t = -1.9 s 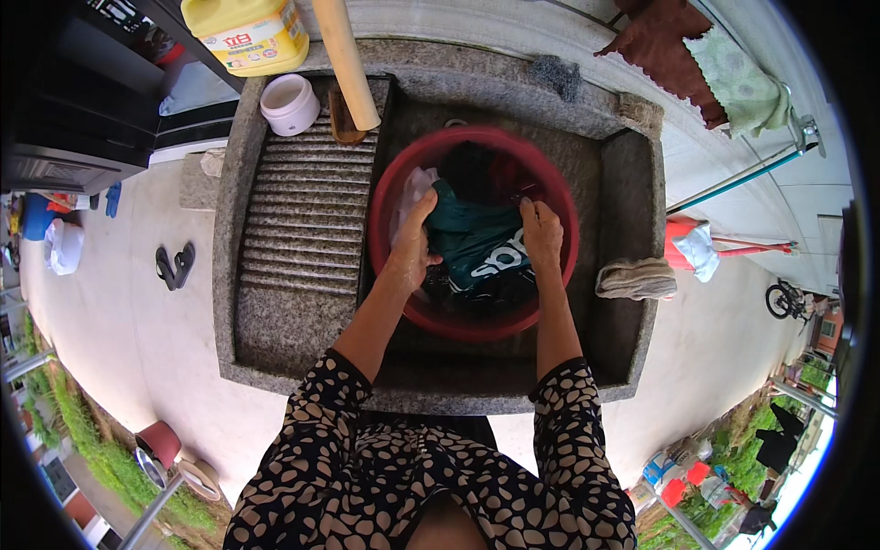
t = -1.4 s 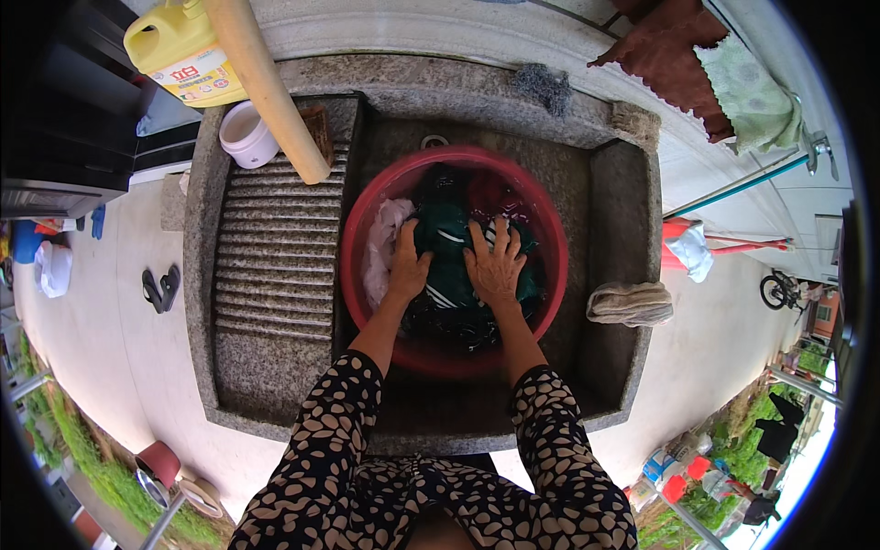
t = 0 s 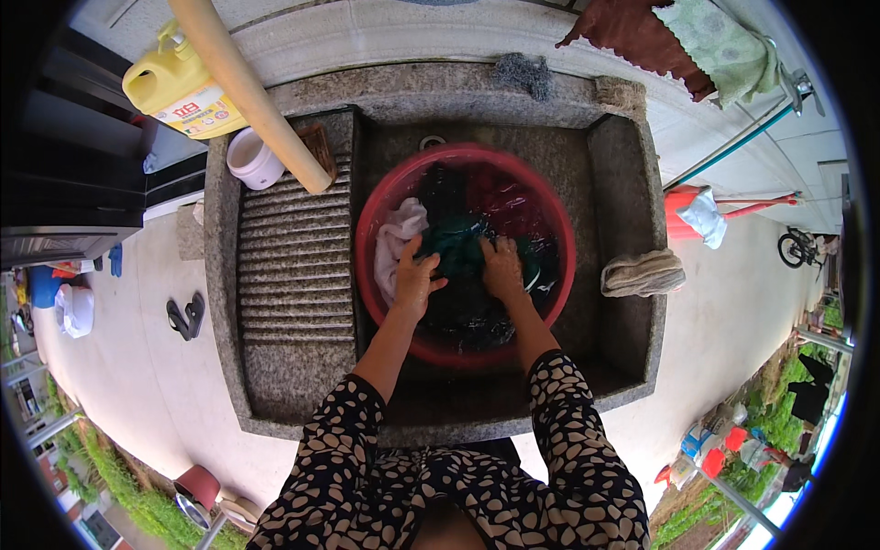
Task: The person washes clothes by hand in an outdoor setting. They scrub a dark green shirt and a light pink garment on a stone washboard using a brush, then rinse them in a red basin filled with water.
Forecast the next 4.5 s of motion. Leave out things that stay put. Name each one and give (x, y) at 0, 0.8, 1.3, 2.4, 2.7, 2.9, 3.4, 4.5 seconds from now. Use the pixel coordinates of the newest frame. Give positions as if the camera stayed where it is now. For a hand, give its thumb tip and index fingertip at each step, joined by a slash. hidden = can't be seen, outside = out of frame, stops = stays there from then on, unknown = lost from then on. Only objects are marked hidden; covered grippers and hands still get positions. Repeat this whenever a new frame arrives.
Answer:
dark green shirt: (461, 254) (440, 252) (464, 261) (511, 242) (478, 257) (475, 259) (485, 270) (469, 265)
left hand: (438, 252)/(418, 235) (435, 236)/(450, 230) (418, 242)/(437, 245) (473, 244)/(466, 226) (469, 287)/(464, 257) (470, 290)/(463, 264) (438, 229)/(498, 242) (445, 239)/(463, 230)
right hand: (494, 258)/(485, 232) (435, 220)/(451, 226) (479, 234)/(480, 231) (555, 249)/(539, 193) (503, 259)/(488, 230) (504, 257)/(486, 235) (528, 325)/(508, 317) (524, 280)/(500, 301)

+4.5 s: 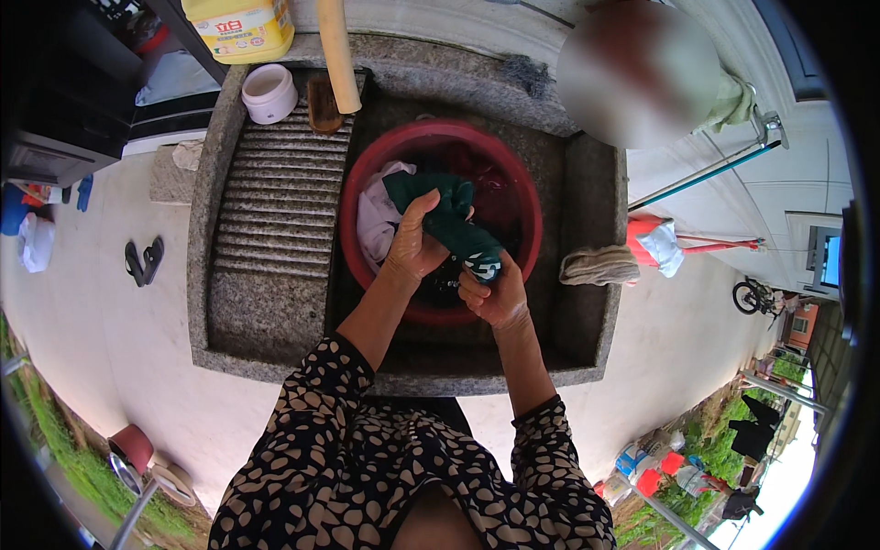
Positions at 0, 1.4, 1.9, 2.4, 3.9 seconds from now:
dark green shirt: (451, 220) (436, 183) (444, 183) (452, 233) (455, 242)
left hand: (436, 189)/(451, 187) (454, 161)/(445, 163) (461, 176)/(460, 183) (468, 232)/(475, 240) (474, 251)/(457, 246)
right hand: (496, 244)/(473, 259) (447, 247)/(452, 237) (436, 254)/(432, 254) (520, 214)/(452, 175) (445, 194)/(451, 200)

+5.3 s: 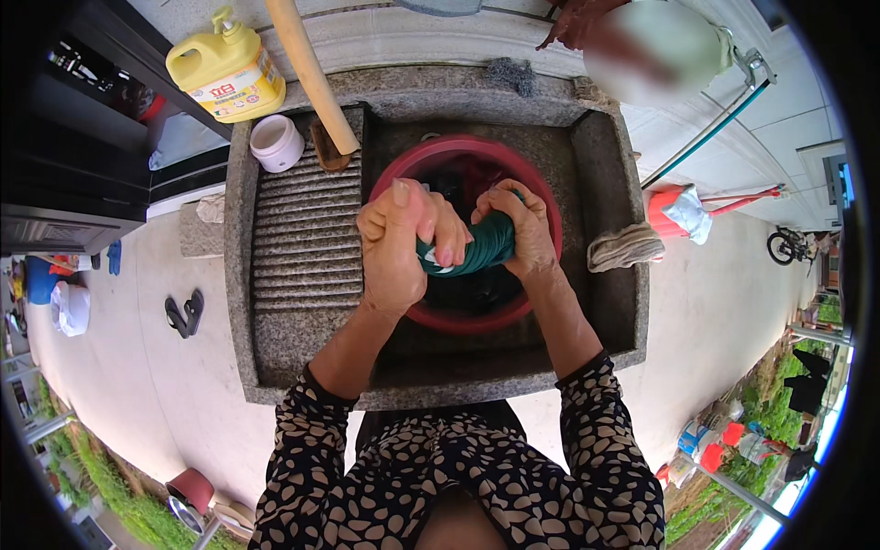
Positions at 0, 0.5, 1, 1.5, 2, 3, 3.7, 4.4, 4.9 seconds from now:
dark green shirt: (481, 243) (504, 238) (492, 244) (475, 266) (503, 233) (474, 332) (644, 285) (636, 284) (636, 284)
left hand: (410, 193)/(432, 242) (556, 304)/(540, 302) (545, 277)/(540, 264) (524, 284)/(523, 270) (429, 230)/(403, 226) (476, 343)/(468, 319) (629, 282)/(619, 264) (496, 265)/(486, 235) (460, 321)/(451, 301)
right hand: (492, 191)/(494, 196) (484, 184)/(488, 195) (486, 203)/(487, 211) (486, 226)/(486, 232) (568, 198)/(564, 203) (497, 314)/(507, 253) (678, 277)/(674, 272) (689, 280)/(684, 276) (430, 242)/(431, 223)

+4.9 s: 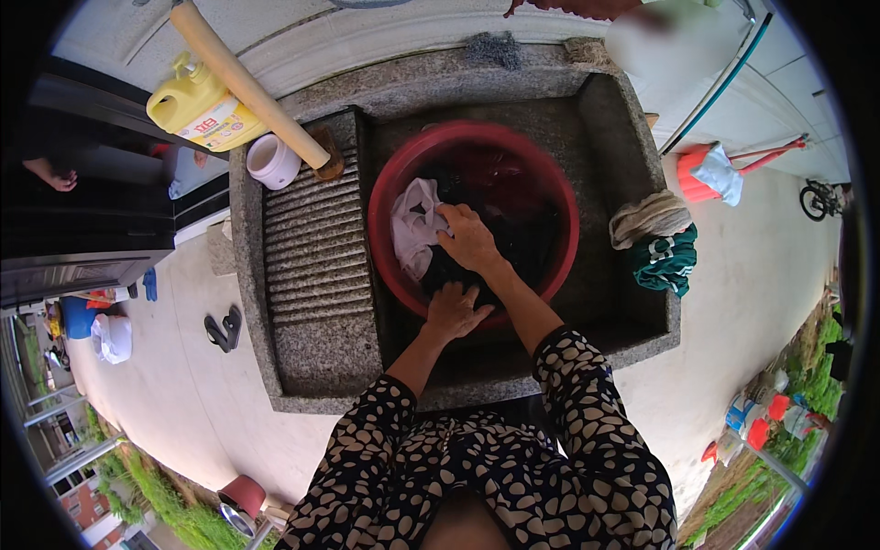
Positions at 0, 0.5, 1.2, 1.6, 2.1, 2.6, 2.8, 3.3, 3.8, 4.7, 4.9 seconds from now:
light pink garment: (417, 224) (430, 242) (501, 207) (478, 220) (462, 229) (471, 223) (463, 222) (459, 224) (472, 214) (443, 243) (449, 228)
left hand: (484, 313)/(473, 293) (439, 277)/(438, 262) (484, 226)/(480, 215) (433, 234)/(424, 235) (415, 237)/(417, 246) (404, 228)/(384, 223) (419, 233)/(394, 219) (415, 213)/(411, 210) (404, 205)/(399, 195) (360, 220)/(365, 207) (366, 216)/(365, 209)
right hand: (440, 236)/(439, 217) (478, 249)/(467, 243) (526, 221)/(518, 210) (520, 198)/(522, 197) (512, 217)/(508, 210) (560, 221)/(557, 205) (535, 225)/(537, 211) (482, 207)/(482, 200) (535, 183)/(531, 182) (507, 207)/(502, 200) (517, 196)/(511, 189)

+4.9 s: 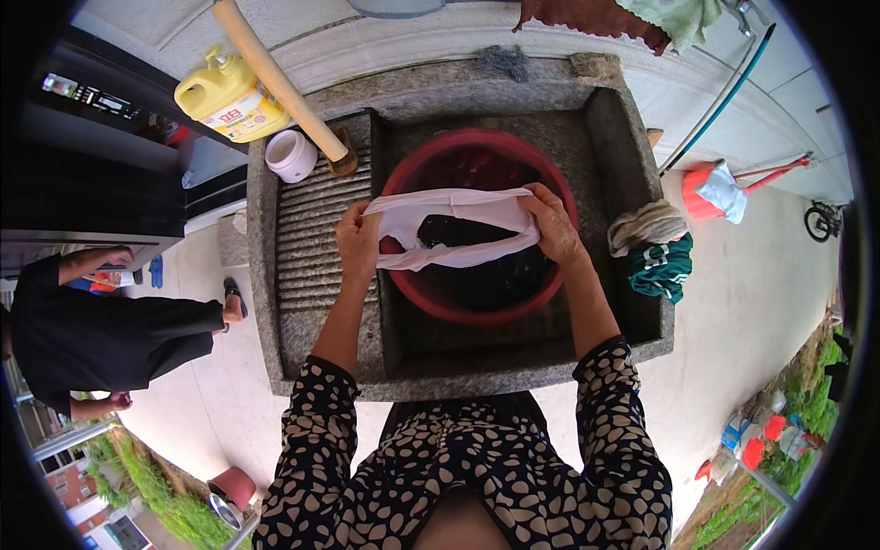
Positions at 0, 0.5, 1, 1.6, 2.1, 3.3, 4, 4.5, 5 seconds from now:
light pink garment: (454, 227) (467, 227) (475, 226) (474, 231) (489, 225) (332, 246) (329, 247) stops
left hand: (376, 211)/(375, 206) (443, 224)/(431, 201) (401, 200)/(407, 201) (439, 232)/(435, 236) (407, 230)/(408, 227) (311, 288)/(319, 290) (339, 311)/(331, 296) (340, 318)/(325, 312) (360, 335)/(343, 315)
right hand: (520, 200)/(514, 194) (489, 217)/(503, 208) (546, 207)/(542, 200) (510, 220)/(513, 215) (592, 178)/(584, 168) (341, 273)/(332, 253) (350, 258)/(340, 253) (348, 264)/(344, 262) (320, 224)/(311, 207)

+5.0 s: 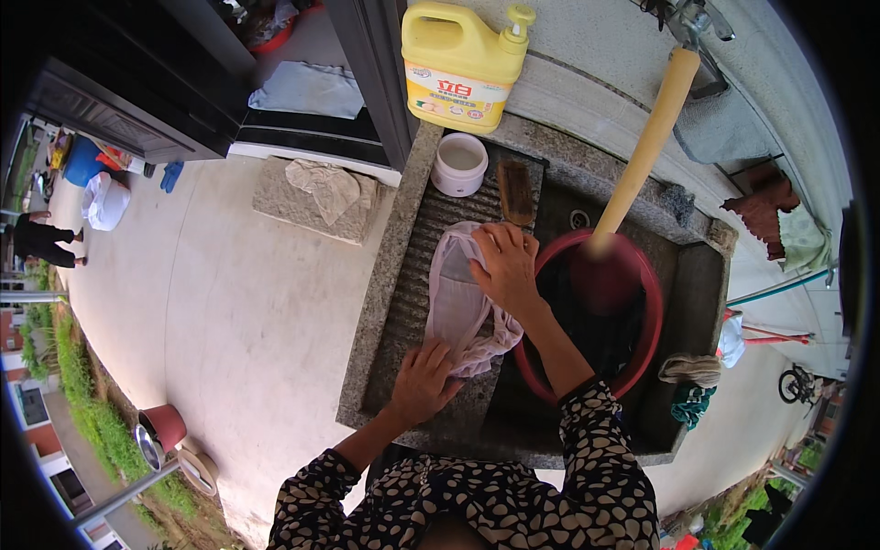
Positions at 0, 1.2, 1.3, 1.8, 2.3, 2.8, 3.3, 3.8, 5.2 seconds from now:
wooden scrub brush: (516, 191) (516, 191) (516, 191) (516, 191) (513, 177) (465, 247) (465, 229) (461, 223) (471, 211)
left hand: (459, 385)/(452, 362) (463, 406)/(454, 365) (464, 405)/(456, 365) (456, 383)/(460, 367) (454, 390)/(457, 379) (483, 420)/(483, 362) (479, 420)/(485, 364) (475, 416)/(480, 371) (471, 430)/(480, 382)
right hand: (473, 262)/(479, 242) (473, 219)/(471, 216) (473, 276)/(470, 273) (450, 348)/(445, 337) (501, 193)/(518, 164) (449, 269)/(447, 239) (458, 247)/(460, 219) (450, 234)/(456, 208) (456, 228)/(460, 201)

